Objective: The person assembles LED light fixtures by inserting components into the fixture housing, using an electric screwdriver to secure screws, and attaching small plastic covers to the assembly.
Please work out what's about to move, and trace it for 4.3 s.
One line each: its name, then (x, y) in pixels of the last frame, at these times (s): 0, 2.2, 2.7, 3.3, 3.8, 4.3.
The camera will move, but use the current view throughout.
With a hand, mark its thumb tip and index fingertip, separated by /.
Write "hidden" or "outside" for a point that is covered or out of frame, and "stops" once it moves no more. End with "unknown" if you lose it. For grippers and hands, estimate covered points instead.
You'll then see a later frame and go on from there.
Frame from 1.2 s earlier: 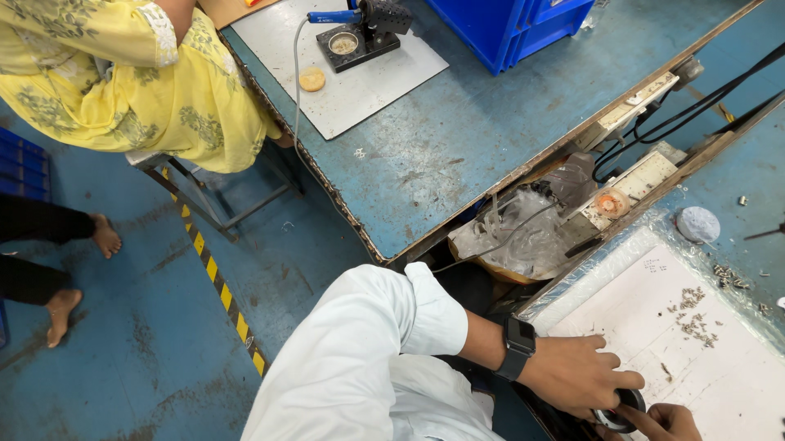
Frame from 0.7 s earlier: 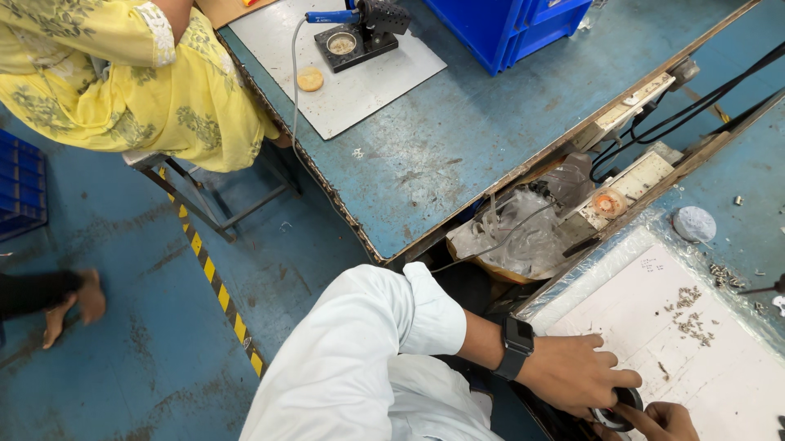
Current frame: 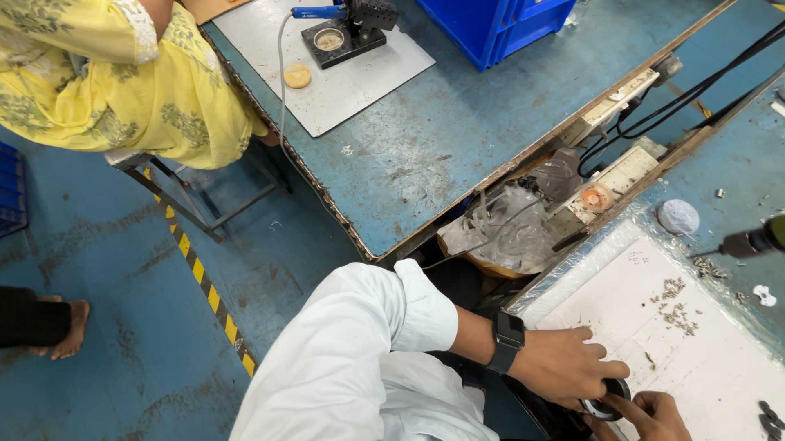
black round light fixture housing: (607, 399) (621, 388) (625, 396) (617, 385) (627, 399) (622, 398)
left hand: (578, 407)/(576, 385) (591, 407)/(595, 390) (591, 413)/(594, 392) (583, 404)/(592, 385) (595, 416)/(626, 388) (597, 413)/(639, 373)

